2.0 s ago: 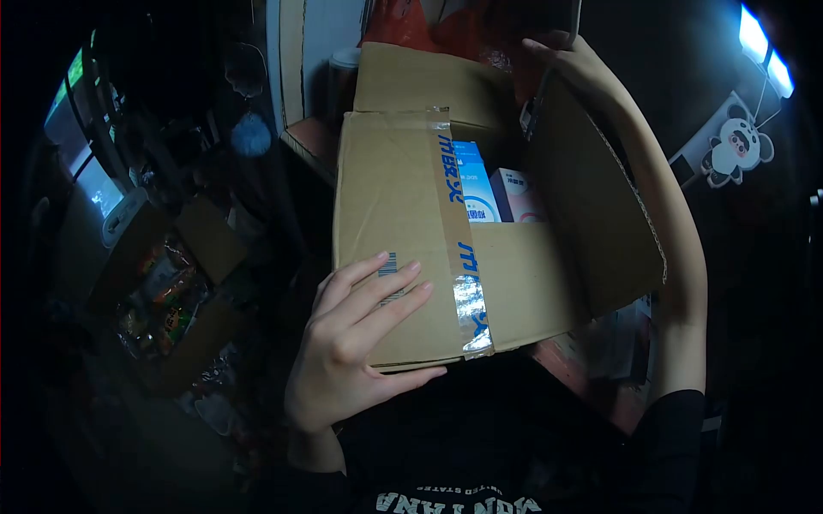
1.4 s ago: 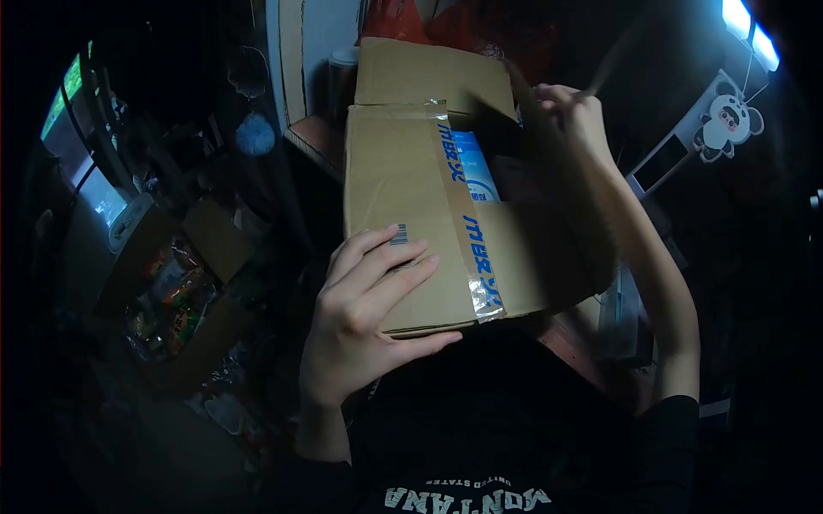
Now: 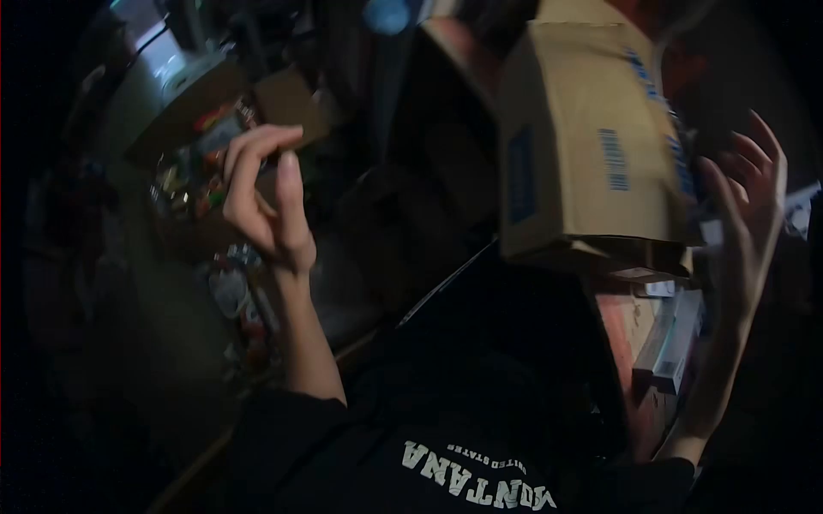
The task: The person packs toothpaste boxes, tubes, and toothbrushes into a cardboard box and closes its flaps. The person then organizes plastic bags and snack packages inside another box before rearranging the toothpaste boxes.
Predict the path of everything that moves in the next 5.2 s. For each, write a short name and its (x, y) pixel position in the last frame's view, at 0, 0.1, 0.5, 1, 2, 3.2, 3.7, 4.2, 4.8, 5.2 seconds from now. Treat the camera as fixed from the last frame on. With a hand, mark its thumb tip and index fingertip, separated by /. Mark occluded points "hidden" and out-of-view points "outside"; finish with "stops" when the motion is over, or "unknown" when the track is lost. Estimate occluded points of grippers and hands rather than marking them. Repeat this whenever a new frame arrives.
rubber-banded bundle of plastic bags: hidden hidden (316, 274) (316, 274) (315, 268) (361, 223) (370, 241) (393, 259) (415, 254) (408, 250)
bunch of loose clear plastic bags: hidden hidden (308, 294) (308, 294) (308, 294) (308, 294) (308, 294) (308, 294) (326, 292) (329, 289)
left hand: (288, 154)/(295, 131) (231, 180)/(239, 171) (286, 277)/(288, 280) (340, 317)/(323, 280) (342, 294)/(329, 266) (367, 260)/(321, 230) (374, 275)/(371, 257) (377, 277)/(374, 261) (321, 302)/(291, 309) (319, 300)/(302, 302)
right hand: (709, 159)/(750, 115) (713, 184)/(746, 137) (446, 411)/(448, 367) (419, 319)/(419, 313) (430, 303)/(427, 301) (355, 226)/(367, 207) (377, 209)/(365, 211) (393, 274)/(395, 252) (412, 262)/(416, 248) (402, 256)/(412, 244)

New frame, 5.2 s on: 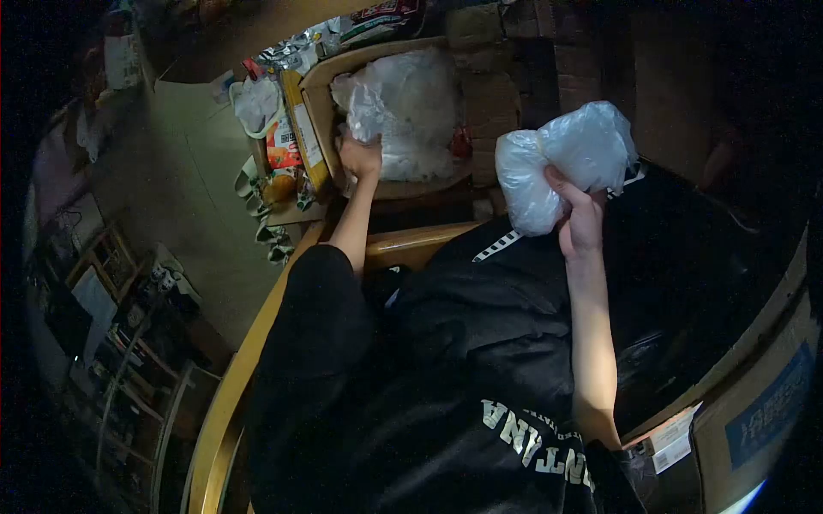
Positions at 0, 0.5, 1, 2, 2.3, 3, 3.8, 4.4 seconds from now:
rubber-banded bundle of plastic bags: (559, 161) (556, 157) (555, 153) (554, 149) (555, 149) (562, 142) (557, 178) (547, 278)
bunch of loose clear plastic bags: (399, 118) (409, 119) (406, 111) (411, 125) (402, 103) (398, 110) (401, 164) (481, 192)
left hand: (381, 131)/(355, 128) (448, 174)/(451, 148) (431, 134)/(396, 115) (422, 155)/(410, 129) (398, 95)/(395, 81) (365, 107)/(376, 90) (356, 143)/(376, 119) (468, 263)/(475, 218)
right hand: (551, 172)/(566, 151) (549, 168)/(560, 149) (546, 167)/(562, 147) (546, 158)/(563, 139) (548, 158)/(563, 140) (564, 149)/(556, 136) (545, 196)/(527, 187) (556, 333)/(554, 289)

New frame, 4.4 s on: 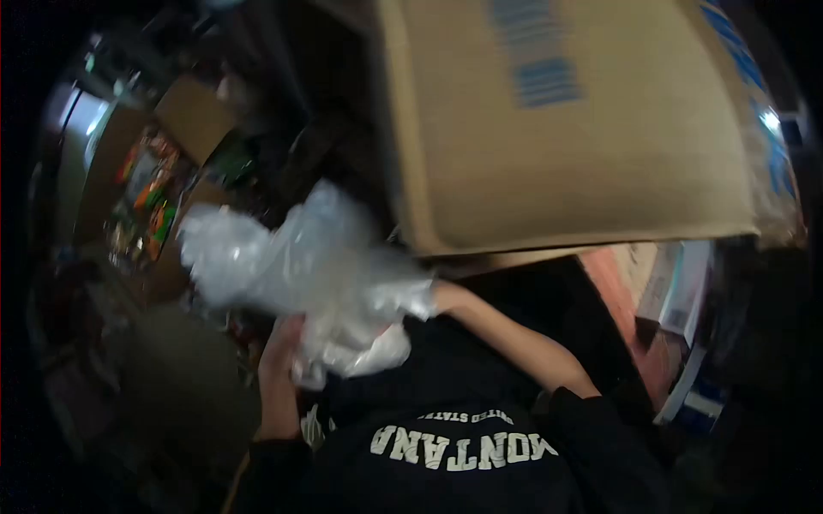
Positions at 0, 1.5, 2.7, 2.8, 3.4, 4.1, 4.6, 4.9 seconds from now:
rubber-banded bundle of plastic bags: (373, 289) (743, 400) (763, 316) (763, 316) hidden hidden hidden hidden
bunch of loose clear plastic bags: (289, 270) (714, 392) (729, 320) stops
left hand: (311, 311)/(315, 288) (654, 463)/(680, 468) (657, 422)/(673, 419) (645, 436)/(659, 431) (410, 295)/(399, 289) (307, 269)/(302, 273) (300, 237)/(295, 262) (303, 243)/(300, 276)
right hand: (378, 313)/(360, 289) (709, 392)/(713, 366) (794, 331)/(801, 328) unknown

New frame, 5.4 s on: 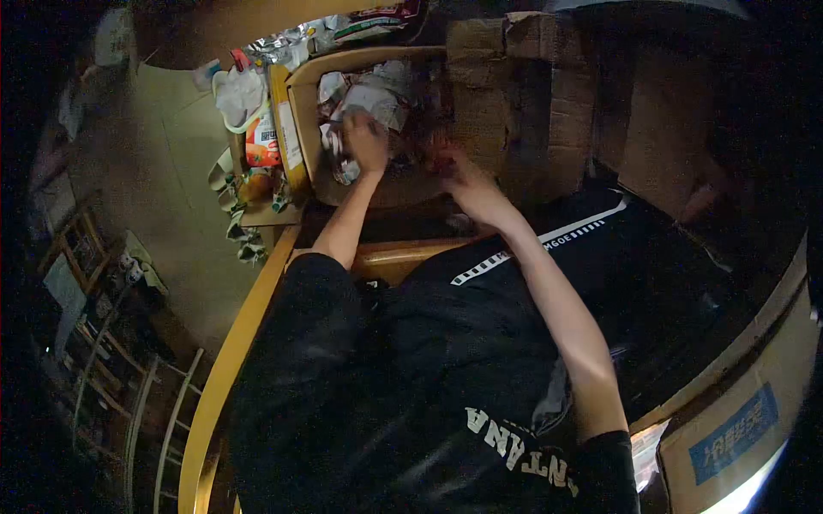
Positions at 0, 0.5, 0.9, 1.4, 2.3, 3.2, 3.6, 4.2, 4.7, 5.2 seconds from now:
open cardboard snack box: (375, 128) (375, 128) (375, 128) (387, 124) stops
creased cardboard flap: (478, 105) (527, 99) (535, 111) (533, 102) (533, 110) (536, 136) stops
red-orange snack bag: (436, 148) (436, 148) (436, 148) (436, 148) (445, 142) (449, 135) (422, 138) (462, 143) stops
left hand: (377, 123)/(363, 111) (533, 157)/(534, 143) (489, 176)/(481, 137) (476, 151)/(467, 123) (462, 153)/(461, 125) (431, 126)/(425, 127) (425, 159)/(411, 145) (452, 121)/(443, 123) (424, 154)/(390, 142) (394, 158)/(376, 160)
right hand: (444, 183)/(446, 152) (505, 123)/(535, 109) (557, 134)/(567, 139) (502, 133)/(516, 130) (510, 131)/(514, 129) (460, 158)/(470, 133) (476, 136)/(496, 121) (480, 130)/(485, 125) (486, 135)/(491, 128) (486, 136)/(487, 131)

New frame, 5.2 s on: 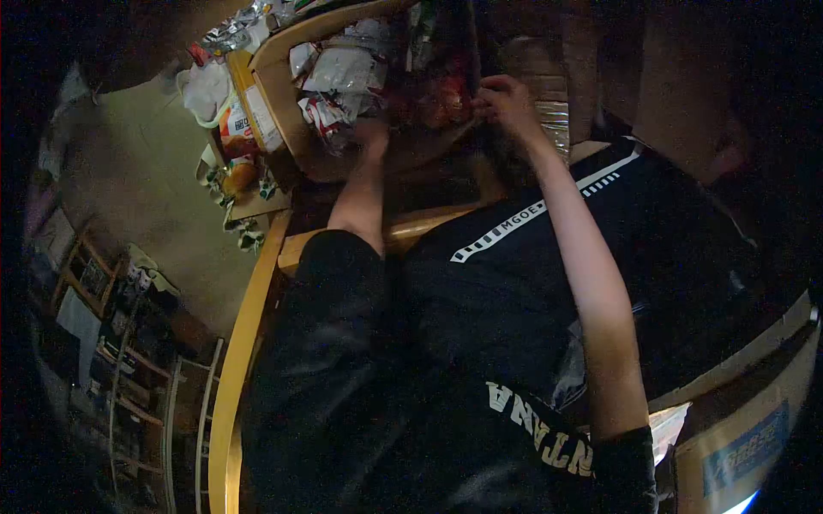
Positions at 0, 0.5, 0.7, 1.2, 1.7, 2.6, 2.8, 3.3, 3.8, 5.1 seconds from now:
red and white snack packet: hidden (412, 92) (407, 104) stops
left hand: (384, 121)/(365, 126) (421, 88)/(408, 100) (398, 100)/(391, 109) (389, 110)/(386, 108) (380, 112)/(384, 104) (373, 115)/(375, 112) (371, 121)/(371, 114) (373, 108)/(368, 101) (360, 135)/(336, 126) (439, 71)/(427, 37)
right hand: (477, 87)/(478, 81) (473, 81)/(474, 75) (474, 83)/(476, 76) (577, 163)/(589, 148) (630, 213)/(643, 213) stops

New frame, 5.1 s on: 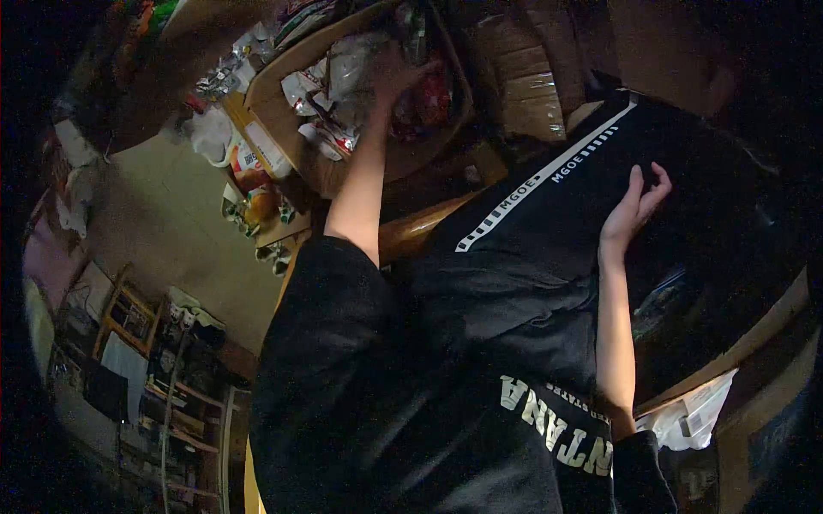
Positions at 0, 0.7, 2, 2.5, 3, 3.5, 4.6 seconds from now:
white and green snack bag: (411, 32) (313, 99) stops
red and white snack packet: (406, 113) (406, 113) (397, 41) (402, 47) stops
left hand: (423, 71)/(404, 41) (296, 116)/(303, 113) (402, 47)/(379, 41) (408, 75)/(364, 76) (410, 116)/(392, 108) (410, 97)/(394, 87) (442, 104)/(435, 79)

